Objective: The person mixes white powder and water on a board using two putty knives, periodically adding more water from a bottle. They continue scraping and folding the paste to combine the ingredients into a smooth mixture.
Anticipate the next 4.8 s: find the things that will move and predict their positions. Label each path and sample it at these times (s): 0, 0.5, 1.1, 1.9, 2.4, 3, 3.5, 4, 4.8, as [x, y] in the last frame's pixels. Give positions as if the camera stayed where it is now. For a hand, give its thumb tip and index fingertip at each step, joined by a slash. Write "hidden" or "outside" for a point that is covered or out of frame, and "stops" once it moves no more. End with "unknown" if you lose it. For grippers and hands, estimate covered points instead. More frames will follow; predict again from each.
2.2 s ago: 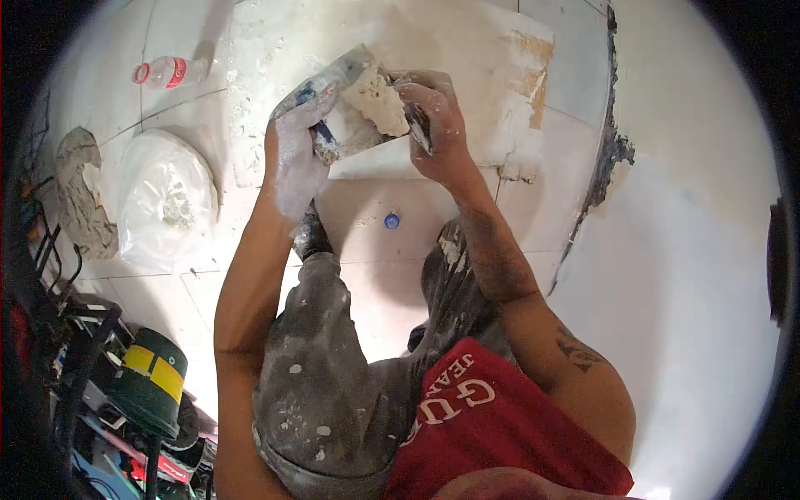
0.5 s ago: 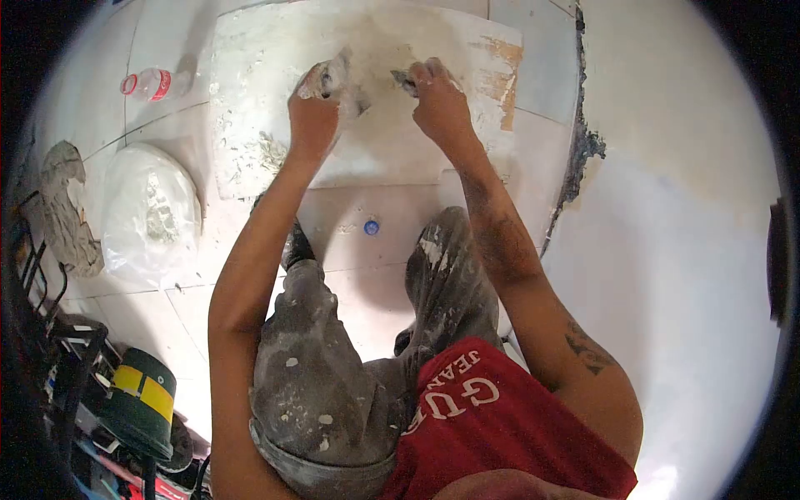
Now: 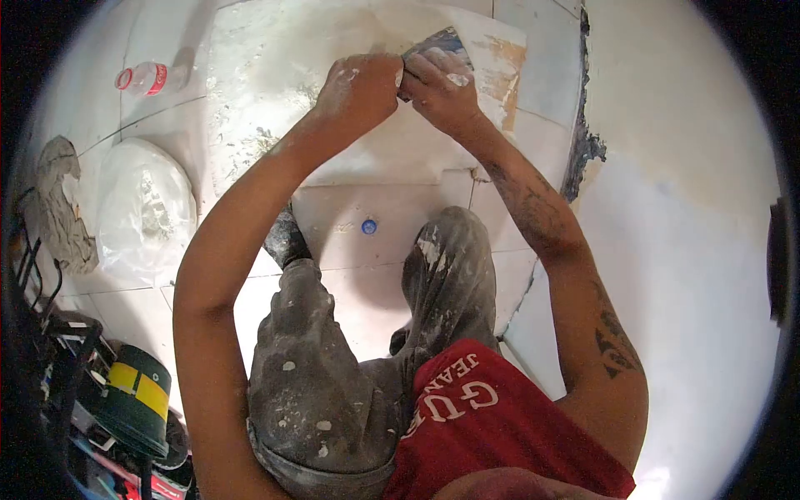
wide steel putty knife with blue handle: [347, 74] [347, 67] [360, 77] [324, 225] [322, 224] [318, 224] [322, 227] hidden hidden
dark-bladed putty knife: [436, 56] [389, 113] [391, 100] [377, 156] [355, 114] [395, 92] [315, 139] [312, 124] [309, 119]
lump of off-white putty: [378, 61] [378, 67] [368, 58] [371, 81] [371, 81] [358, 83] [378, 68] stops
left hand: [379, 87]/[393, 66] [334, 64]/[330, 60] [344, 69]/[346, 53] [330, 206]/[327, 177] [329, 210]/[330, 176] [329, 207]/[325, 170] [326, 211]/[325, 191] stops
right hand: [410, 88]/[396, 77] [410, 131]/[399, 106] [405, 108]/[395, 90] [365, 173]/[352, 163] [343, 124]/[341, 104] [395, 97]/[387, 75] [279, 143]/[283, 132] [276, 115]/[287, 95] [275, 99]/[303, 74]

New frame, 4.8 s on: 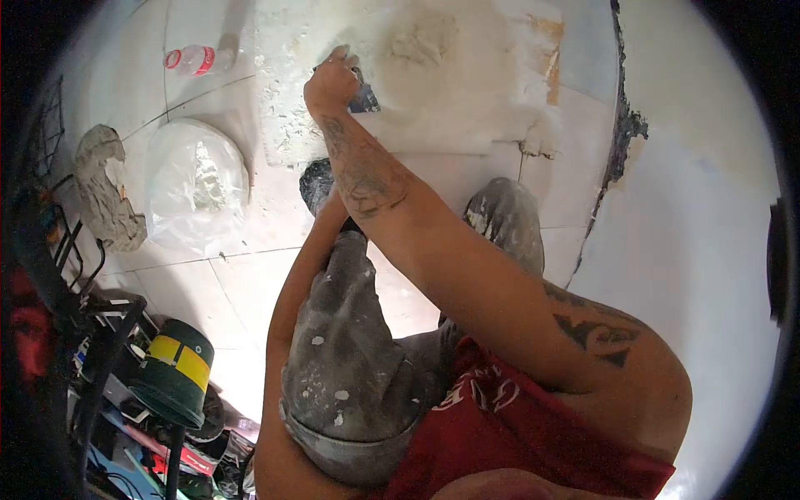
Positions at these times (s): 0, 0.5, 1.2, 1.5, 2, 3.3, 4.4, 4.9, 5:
wide steel putty knife with blue handle: hidden [366, 210] [376, 193] stops
dark-bladed putty knife: [359, 92] [367, 86] [362, 50] [417, 57] [370, 97] [403, 54] [422, 52] [352, 90] [355, 74]
lump of off-white putty: [421, 40] [421, 40] [420, 43] [420, 44] [420, 46] [422, 38] [438, 38] [427, 37] [427, 37]
left hand: [379, 181]/[378, 161] [381, 174]/[380, 155] [377, 175]/[374, 147] [378, 178]/[375, 142] [378, 178]/[374, 147] [371, 175]/[372, 153] [374, 176]/[372, 150] [373, 175]/[370, 160] [373, 176]/[371, 158]
right hand: [324, 74]/[349, 51] [328, 71]/[351, 49] [360, 54]/[388, 34] [418, 57]/[420, 56] [382, 108]/[371, 84] [402, 65]/[407, 42] [390, 39]/[406, 20] [315, 82]/[317, 60] [320, 60]/[327, 38]

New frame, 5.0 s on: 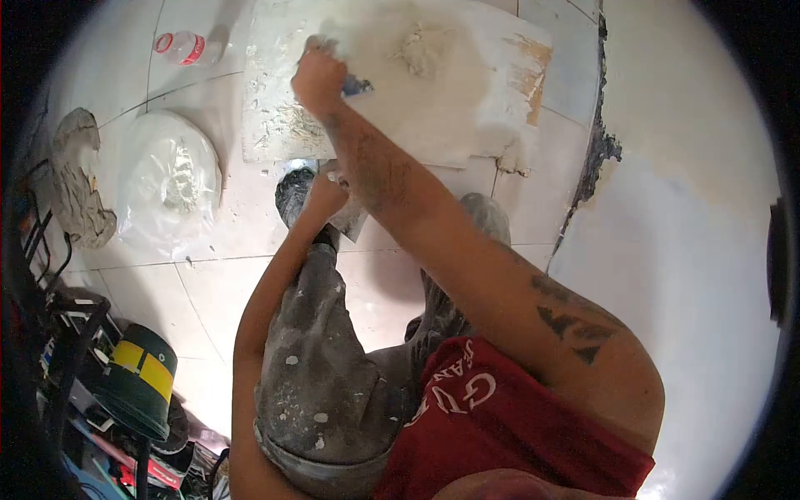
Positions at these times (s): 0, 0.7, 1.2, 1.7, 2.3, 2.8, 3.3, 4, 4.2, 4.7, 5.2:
wide steel putty knife with blue handle: [348, 207] [350, 202] [373, 54] [457, 44] [436, 32] [452, 29] [386, 46] [407, 67] [419, 72] [385, 151] [361, 194]
dark-bladed putty knife: [344, 80] [425, 55] [448, 72] [472, 50] [456, 54] [458, 45] [495, 56] [492, 61] [467, 83] [465, 55] [445, 78]
lump of off-white putty: [420, 50] [431, 46] [439, 44] [464, 39] hidden hidden [429, 53] [437, 37] [437, 37] [425, 45] [422, 46]
left hand: [349, 186]/[348, 168] [349, 184]/[353, 146] [373, 54]/[361, 39] [459, 45]/[452, 37] [432, 36]/[438, 27] [450, 33]/[452, 24] [359, 47]/[358, 36] [380, 74]/[395, 49] [385, 81]/[409, 60] [406, 145]/[410, 121] [360, 185]/[354, 161]
right hand: [310, 62]/[321, 40] [427, 54]/[434, 44] [464, 80]/[456, 67] [464, 71]/[458, 65] [465, 81]/[451, 72] [458, 69]/[445, 62] [499, 67]/[487, 51] [501, 72]/[489, 55] [492, 95]/[472, 79] [472, 67]/[457, 53] [463, 95]/[444, 75]

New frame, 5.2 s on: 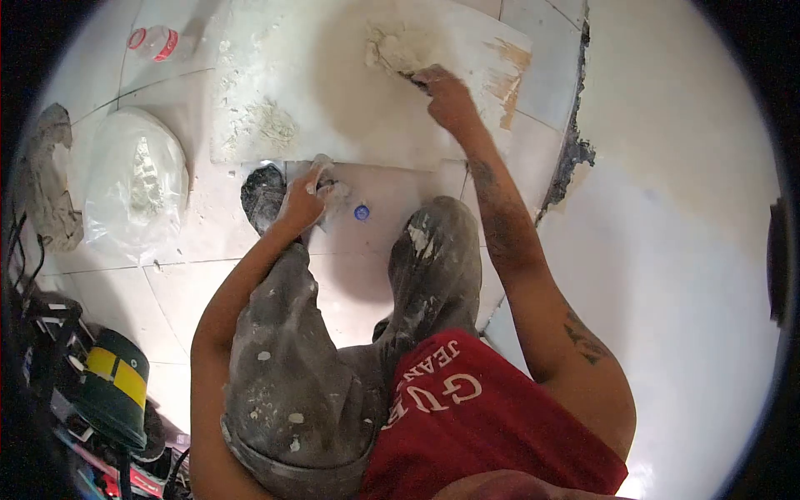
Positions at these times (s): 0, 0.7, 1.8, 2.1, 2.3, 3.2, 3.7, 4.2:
wide steel putty knife with blue handle: [328, 196] [328, 204] [327, 209] stops
dark-bladed putty knife: [419, 80] [404, 84] [403, 79] [397, 75] [415, 64] [426, 90] [414, 73] [398, 55]
lump of off-white putty: [398, 47] [401, 50] [393, 56] [390, 52] [393, 47] [393, 50] [387, 53] [378, 47]
left hand: [327, 188]/[322, 163] [332, 187]/[325, 144] [327, 195]/[323, 159] [332, 196]/[325, 150] [328, 195]/[323, 151] [329, 195]/[323, 154] [328, 196]/[323, 153] [332, 194]/[324, 147]
right hand: [436, 99]/[418, 77] [416, 99]/[403, 83] [413, 84]/[403, 75] [408, 81]/[403, 69] [398, 81]/[394, 71] [409, 94]/[405, 84] [418, 80]/[410, 71] [404, 65]/[401, 60]

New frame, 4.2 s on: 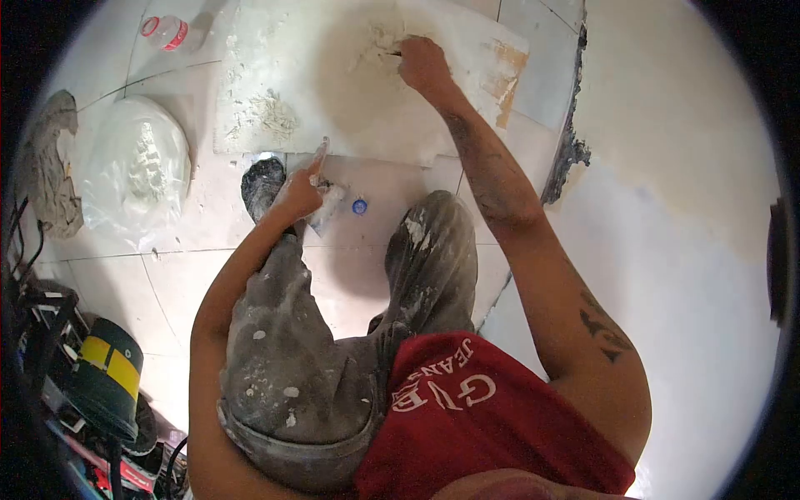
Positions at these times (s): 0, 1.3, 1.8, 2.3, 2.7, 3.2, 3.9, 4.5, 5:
wide steel putty knife with blue handle: [324, 201] [325, 202] [329, 137] [365, 92] [342, 100] [369, 86] [362, 76] [341, 89] [342, 97]
dark-bladed putty knife: [398, 52] [417, 69] [417, 61] [463, 77] [437, 78] [435, 91] [446, 94] [443, 79] [390, 128]
lump of off-white putty: [379, 44] [395, 43] [385, 46] [412, 53] [394, 57] [369, 67] [391, 59] [381, 79] [389, 77]
left hand: [331, 185]/[324, 139] [327, 191]/[322, 144] [322, 127]/[321, 119] [349, 81]/[360, 72] [338, 90]/[340, 92] [348, 60]/[364, 59] [325, 39]/[348, 39] [323, 60]/[341, 60] [341, 74]/[343, 82]
right hand: [403, 62]/[401, 58] [381, 77]/[384, 75] [430, 69]/[428, 64] [466, 79]/[466, 71] [443, 78]/[445, 67] [432, 95]/[431, 71] [451, 105]/[441, 75] [454, 100]/[455, 79] [401, 150]/[383, 119]

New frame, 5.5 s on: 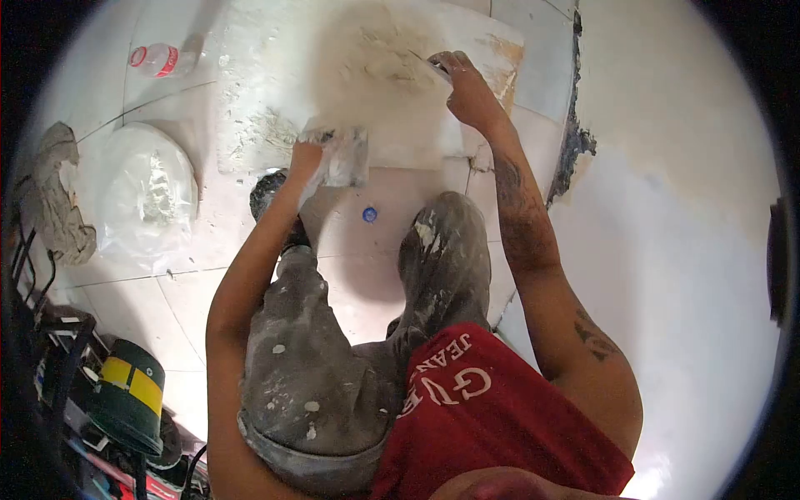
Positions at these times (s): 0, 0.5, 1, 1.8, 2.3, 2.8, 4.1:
wide steel putty knife with blue handle: [339, 156] [334, 187] [334, 187] [336, 190] [336, 188] [335, 190] [337, 195]
dark-bladed putty knife: [438, 67] [425, 86] [425, 93] [415, 65] [423, 64] [394, 65] [398, 65]
left hand: [342, 137]/[340, 135] [342, 174]/[340, 149] [339, 174]/[339, 151] [339, 174]/[340, 151] [338, 175]/[338, 156] [338, 177]/[339, 158] [344, 183]/[343, 158]
right hand: [456, 91]/[434, 60] [434, 101]/[417, 79] [426, 92]/[410, 82] [427, 73]/[414, 65] [421, 69]/[411, 58] [407, 70]/[401, 61] [405, 68]/[408, 58]

